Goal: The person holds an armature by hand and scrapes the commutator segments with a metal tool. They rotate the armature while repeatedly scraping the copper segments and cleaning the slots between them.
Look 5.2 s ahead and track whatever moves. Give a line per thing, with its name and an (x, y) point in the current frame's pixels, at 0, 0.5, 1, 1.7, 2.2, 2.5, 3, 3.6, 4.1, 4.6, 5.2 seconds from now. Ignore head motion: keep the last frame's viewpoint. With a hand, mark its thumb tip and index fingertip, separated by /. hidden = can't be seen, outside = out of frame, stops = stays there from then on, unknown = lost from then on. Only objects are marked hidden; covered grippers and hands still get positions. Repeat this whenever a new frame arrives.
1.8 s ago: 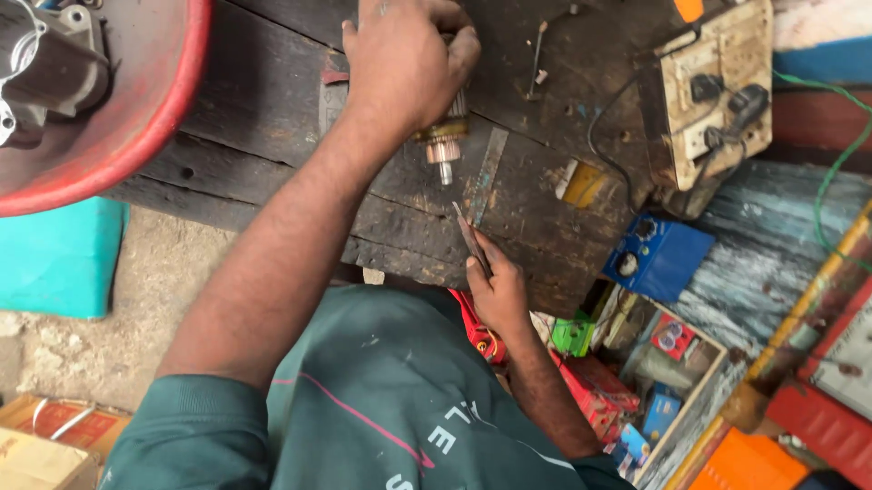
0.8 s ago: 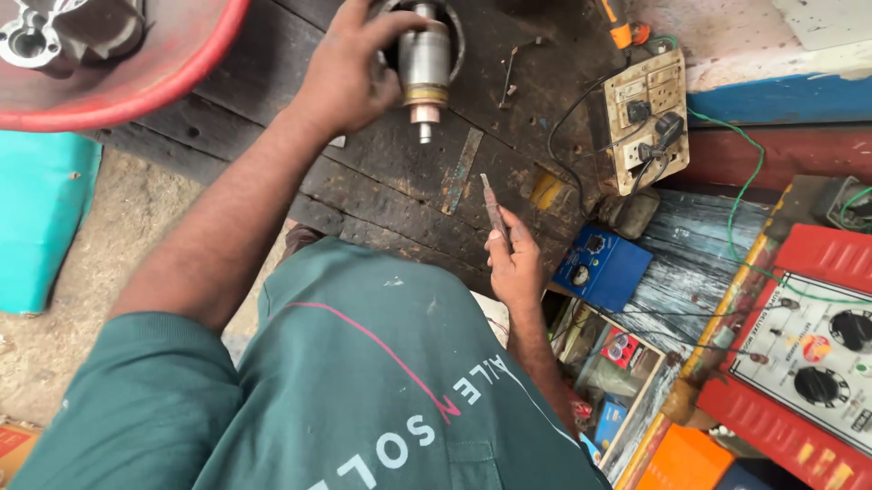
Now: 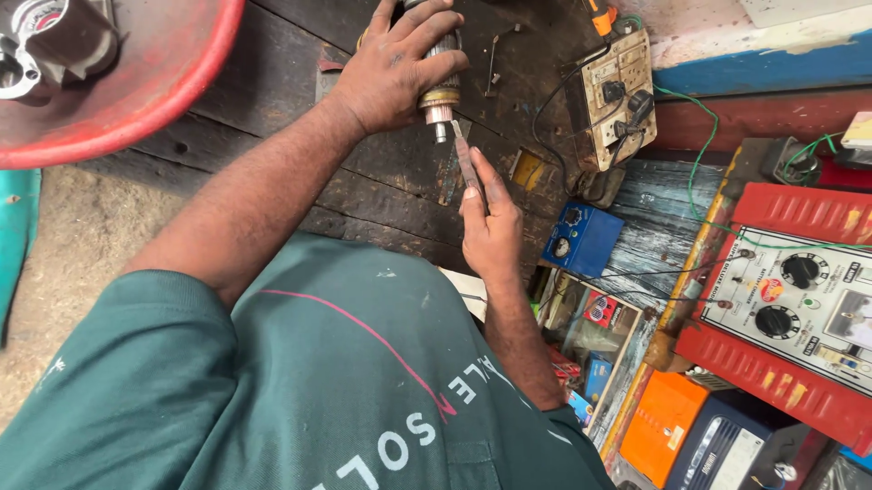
thin rusty scraper blade: (467, 163) (468, 161) (466, 158) (463, 154) (462, 157) (451, 174) (463, 153) stops
right hand: (470, 191)/(476, 152) (468, 190)/(478, 148) (468, 186)/(476, 145) (462, 185)/(474, 141) (462, 188)/(473, 142) (459, 199)/(466, 158) (465, 182)/(473, 135) stops

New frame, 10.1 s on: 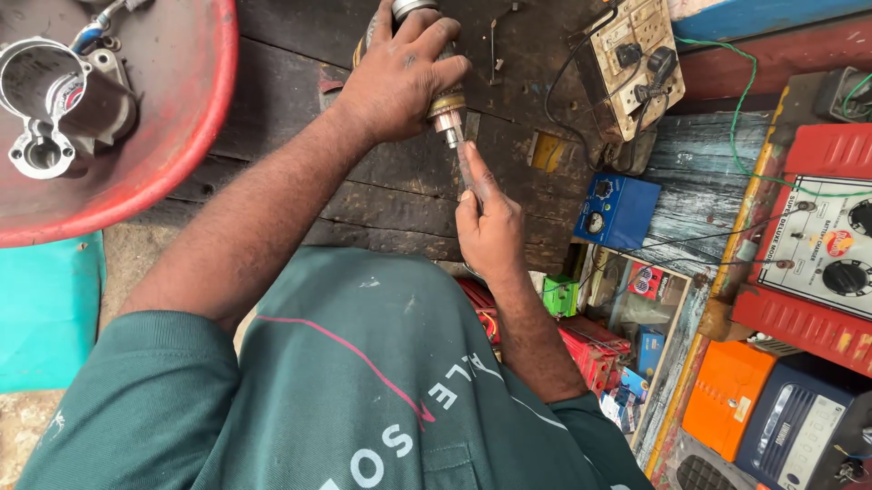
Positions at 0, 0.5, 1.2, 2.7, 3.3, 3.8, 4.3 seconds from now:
left hand: (436, 113)/(458, 68) (436, 115)/(458, 69) (443, 120)/(457, 81) (434, 114)/(456, 71) (443, 109)/(450, 69) (450, 98)/(455, 70) (439, 105)/(460, 66)
right hand: (467, 194)/(473, 143) (466, 190)/(471, 138) (462, 188)/(468, 132) (469, 182)/(474, 127) (469, 182)/(468, 121) (477, 182)/(481, 132) (472, 183)/(476, 134)

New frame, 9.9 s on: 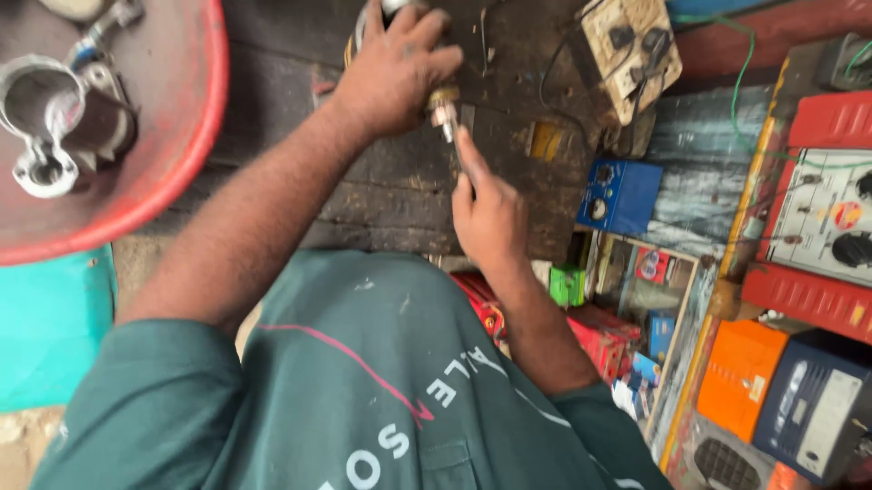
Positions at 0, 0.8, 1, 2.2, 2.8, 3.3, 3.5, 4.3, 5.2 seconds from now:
thin rusty scraper blade: (462, 154) (465, 165) (465, 167) (468, 156) (429, 185) (476, 178) (448, 175) (423, 181) (423, 181)
wide flat metal strip: (467, 117) (467, 117) (467, 117) (467, 117) (467, 117) (467, 117) (467, 117) (474, 136) (479, 160)
left hand: (440, 97)/(448, 68) (444, 105)/(451, 72) (447, 101)/(452, 73) (436, 107)/(458, 58) (440, 94)/(455, 59) (438, 107)/(455, 69) (445, 102)/(458, 66) (445, 113)/(461, 77) (442, 112)/(465, 75)
right hand: (464, 182)/(465, 132) (467, 181)/(469, 129) (465, 183)/(467, 132) (468, 182)/(475, 133) (444, 220)/(435, 179) (471, 190)/(478, 169) (447, 189)/(459, 165) (465, 165)/(482, 138) (478, 177)/(494, 118)

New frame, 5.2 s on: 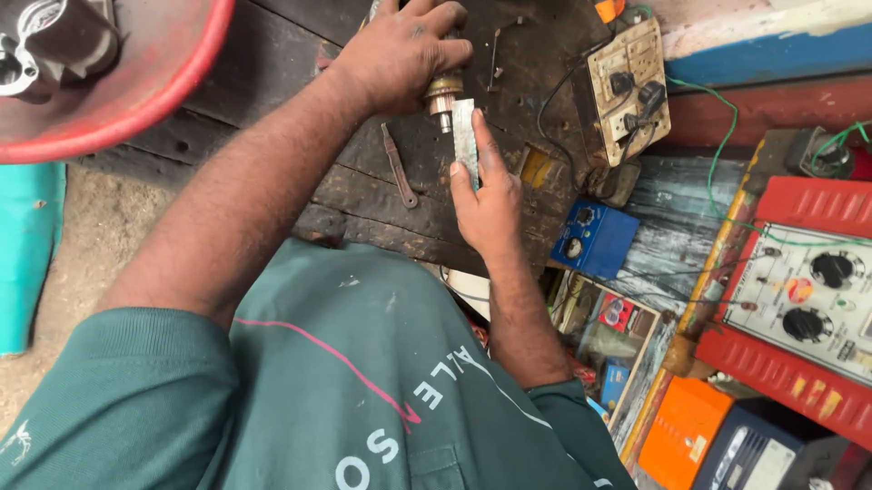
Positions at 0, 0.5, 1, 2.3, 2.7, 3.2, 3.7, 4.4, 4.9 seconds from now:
wide flat metal strip: (465, 142) (464, 139) (460, 137) (469, 183) (470, 166) (468, 143) stops
left hand: (428, 99)/(457, 65) (434, 100)/(460, 66) (434, 101)/(459, 65) (437, 97)/(459, 64) (447, 99)/(465, 62) (436, 107)/(463, 65) (434, 109)/(468, 64) (434, 114)/(469, 65) (433, 102)/(465, 67)
right hand: (455, 169)/(480, 112) (459, 169)/(473, 111) (458, 170)/(470, 107) (468, 204)/(477, 151) (473, 170)/(468, 139) (468, 155)/(480, 94) stops

